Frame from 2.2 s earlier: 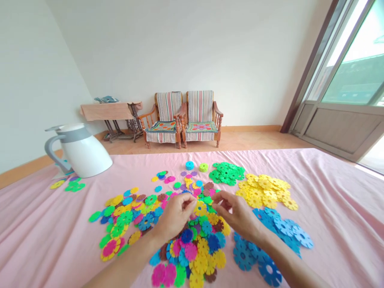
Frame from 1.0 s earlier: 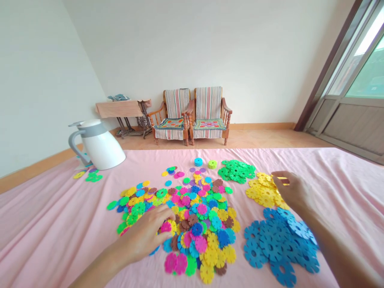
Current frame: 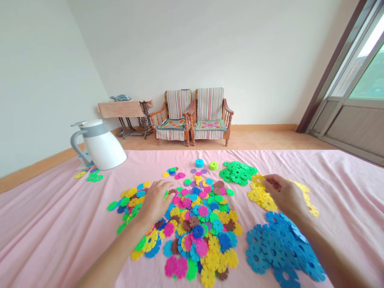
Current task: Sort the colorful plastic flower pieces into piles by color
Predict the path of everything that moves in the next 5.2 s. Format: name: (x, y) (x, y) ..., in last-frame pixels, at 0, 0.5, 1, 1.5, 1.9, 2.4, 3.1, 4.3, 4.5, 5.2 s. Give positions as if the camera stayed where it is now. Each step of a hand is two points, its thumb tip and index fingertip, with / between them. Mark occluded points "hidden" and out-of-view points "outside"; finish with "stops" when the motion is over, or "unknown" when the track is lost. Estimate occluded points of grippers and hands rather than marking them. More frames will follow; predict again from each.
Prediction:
yellow flower piece: (261, 180) (279, 182) hidden hidden hidden hidden hidden hidden hidden hidden
green flower piece: (167, 194) (162, 192) (198, 178) (230, 165) hidden hidden hidden hidden hidden hidden
small lime flower piece: hidden hidden hidden hidden hidden hidden (160, 199) (208, 160) (213, 161) (214, 164)
left hand: (175, 194)/(178, 188) (165, 192)/(168, 195) (202, 181)/(202, 180) (228, 167)/(228, 166) (212, 224)/(213, 199) (154, 206)/(164, 203) (156, 204)/(161, 198) (209, 166)/(209, 161) (213, 165)/(213, 160) (215, 166)/(214, 159)
right hand: (263, 182)/(262, 182) (287, 180)/(285, 177) (270, 183)/(267, 184) (270, 183)/(266, 184) (266, 184)/(262, 185) (266, 185)/(263, 186) (264, 186)/(261, 188) (262, 185)/(257, 187) stops

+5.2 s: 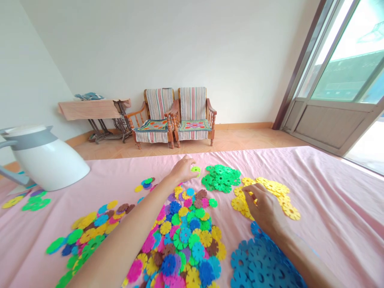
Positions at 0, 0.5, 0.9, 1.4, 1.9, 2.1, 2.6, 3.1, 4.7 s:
yellow flower piece: hidden hidden hidden hidden hidden (123, 250) (122, 248) (155, 242) (255, 191)
left hand: (197, 173)/(196, 165) (187, 239)/(192, 225) (137, 255)/(145, 247) outside/(186, 268) (155, 276)/(167, 248) (122, 259)/(133, 246) (119, 254)/(123, 246) (146, 243)/(149, 246) outside/(129, 285)
right hand: (247, 193)/(242, 194) (242, 194)/(238, 196) (243, 197)/(239, 197) (241, 198)/(238, 198) (241, 199)/(238, 198) (241, 198)/(238, 198) (239, 199)/(235, 199) (215, 222)/(209, 226) (255, 191)/(252, 188)

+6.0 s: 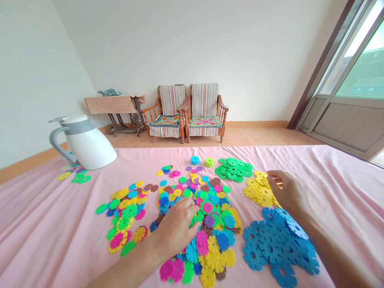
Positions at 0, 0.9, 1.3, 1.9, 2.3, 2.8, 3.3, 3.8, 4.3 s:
green flower piece: (197, 216) (223, 193) (239, 166) hidden hidden hidden hidden hidden hidden
green flower piece: hidden (212, 204) (212, 204) (212, 204) (210, 207) (208, 212) (233, 175) hidden hidden
small pink flower piece: (208, 208) (208, 208) (208, 208) (205, 206) (210, 205) (218, 216) (229, 231) stops
left hand: (198, 222)/(202, 219) (199, 215)/(202, 217) (184, 204)/(181, 217) stops
right hand: (270, 177)/(267, 175) (227, 195)/(228, 198) (242, 165)/(240, 169) (210, 205)/(205, 199) (211, 208)/(208, 207) (213, 218)/(209, 215) (232, 177)/(234, 178) (225, 178)/(222, 178) (204, 217)/(197, 209)

